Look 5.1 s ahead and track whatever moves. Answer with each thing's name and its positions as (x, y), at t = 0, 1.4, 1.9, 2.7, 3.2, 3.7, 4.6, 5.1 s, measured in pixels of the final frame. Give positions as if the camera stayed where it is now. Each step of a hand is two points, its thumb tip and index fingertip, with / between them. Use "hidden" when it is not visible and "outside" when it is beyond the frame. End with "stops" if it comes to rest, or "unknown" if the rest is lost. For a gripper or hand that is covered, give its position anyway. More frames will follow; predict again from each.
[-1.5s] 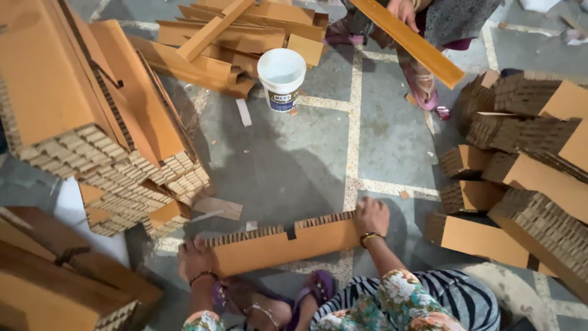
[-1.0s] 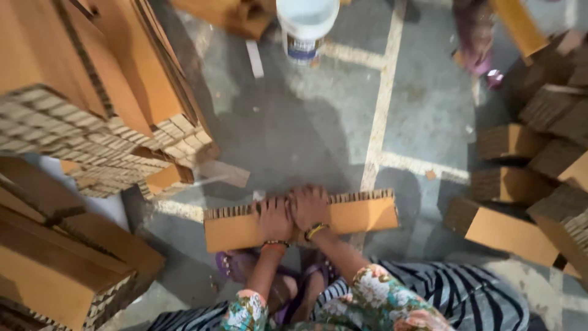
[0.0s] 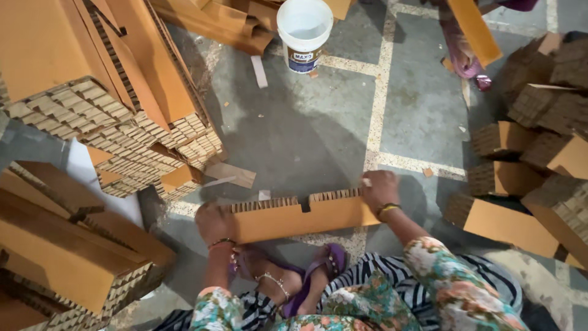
notched honeycomb cardboard block with orange facing: (299, 215) (329, 200) (323, 198) (324, 216) (323, 220) (325, 218) (327, 216) (316, 213)
left hand: (225, 207)/(221, 209) (201, 217)/(224, 210) (211, 215)/(230, 213) (230, 200)/(233, 208) (238, 202)/(233, 204) (315, 193)/(311, 200) (285, 200)/(283, 199) (237, 196)/(233, 197)
right hand: (363, 182)/(364, 181) (458, 178)/(421, 177) (447, 171)/(422, 180) (420, 189)/(420, 197) (391, 196)/(396, 193) (319, 203)/(323, 203) (345, 206)/(346, 197) (373, 198)/(373, 193)

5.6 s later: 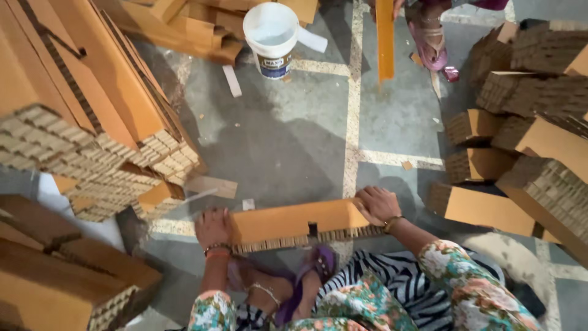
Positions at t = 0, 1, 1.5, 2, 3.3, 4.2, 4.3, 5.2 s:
left hand: (226, 211)/(222, 212) (289, 207)/(284, 205) (254, 211)/(250, 210) (211, 213)/(216, 222) (293, 205)/(288, 205) (229, 209)/(222, 209) (230, 206)/(223, 206) (216, 226)/(208, 220)
right hand: (357, 205)/(358, 197) (293, 207)/(300, 206) (332, 221)/(328, 204) (357, 206)/(356, 195) (293, 206)/(298, 204) (364, 194)/(363, 195) (367, 193)/(367, 196) (382, 187)/(388, 185)

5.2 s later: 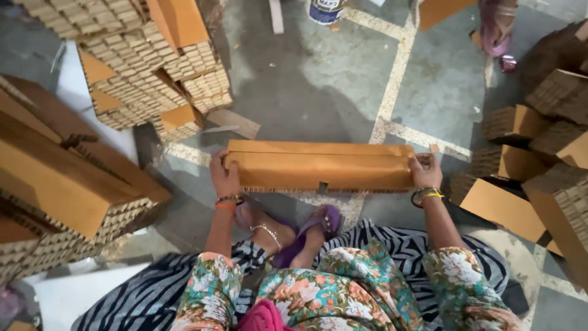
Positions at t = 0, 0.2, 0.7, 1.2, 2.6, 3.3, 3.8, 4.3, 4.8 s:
left hand: (234, 160)/(227, 152) (227, 163)/(221, 158) (316, 158)/(308, 142) (323, 153)/(315, 139) (279, 178)/(268, 142) (288, 145)/(282, 144) (280, 159)/(273, 145) (264, 157)/(260, 148) (265, 152)/(261, 143)
right hand: (410, 155)/(416, 155) (400, 161)/(421, 151) (319, 158)/(330, 143) (321, 154)/(328, 140) (327, 160)/(337, 143) (290, 154)/(294, 140) (335, 176)/(330, 150) (365, 173)/(371, 147) (365, 168)/(368, 145)

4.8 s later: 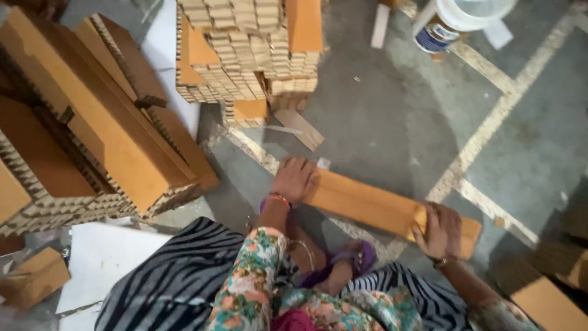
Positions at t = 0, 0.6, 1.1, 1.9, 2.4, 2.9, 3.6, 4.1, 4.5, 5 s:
left hand: (316, 177)/(314, 167) (350, 185)/(343, 176) (352, 176)/(347, 169) (308, 180)/(306, 166) (313, 172)/(311, 165) (320, 182)/(312, 166) (348, 182)/(341, 171) (342, 186)/(337, 177) (303, 174)/(299, 165) (304, 165)/(301, 161)
right hand: (414, 225)/(426, 203) (350, 193)/(363, 181) (350, 187)/(356, 174) (440, 220)/(446, 210) (454, 213)/(455, 209) (418, 210)/(430, 203) (347, 183)/(349, 175) (345, 188)/(350, 177) (443, 218)/(444, 208) (462, 210)/(459, 207)

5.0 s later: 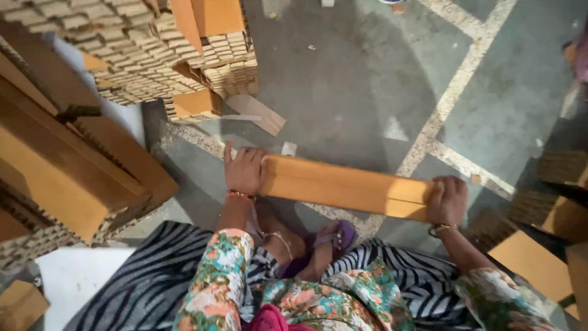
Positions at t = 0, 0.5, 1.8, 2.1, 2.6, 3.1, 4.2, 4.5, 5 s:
notched honeycomb cardboard block with orange facing: (347, 188) (342, 185) (326, 182) (338, 182) (338, 176) (334, 186) (338, 181) (338, 182) (341, 191)
left hand: (265, 156)/(263, 151) (286, 163)/(279, 152) (249, 153)/(247, 152) (245, 145)/(249, 147) (213, 144)/(232, 143) (222, 149)/(230, 152) (226, 144)/(234, 154) (232, 141)/(235, 147) (315, 167)/(307, 157)
right hand: (439, 183)/(436, 180) (375, 175)/(382, 171) (411, 175)/(413, 172) (437, 174)/(432, 174) (474, 184)/(458, 184) (455, 188)/(447, 194) (454, 188)/(443, 191) (453, 191)/(445, 195) (358, 181)/(368, 170)

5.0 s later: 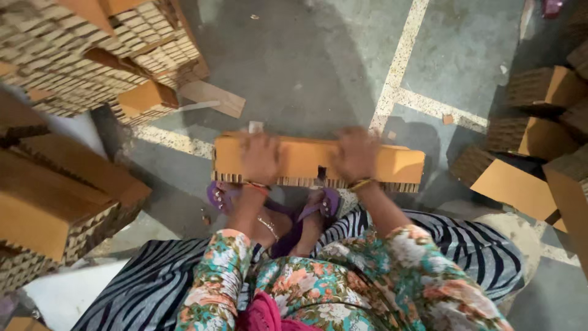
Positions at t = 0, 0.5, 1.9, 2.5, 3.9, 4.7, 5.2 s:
left hand: (284, 145)/(275, 136) (295, 145)/(286, 140) (201, 137)/(204, 141) (227, 168)/(210, 154) (212, 160)/(193, 147) (309, 153)/(306, 131) (288, 184)/(286, 140)
right hand: (334, 149)/(341, 136) (319, 145)/(326, 134) (427, 125)/(423, 139) (437, 138)/(429, 130) (408, 129)/(420, 128) (311, 141)/(314, 139) (326, 176)/(333, 142)

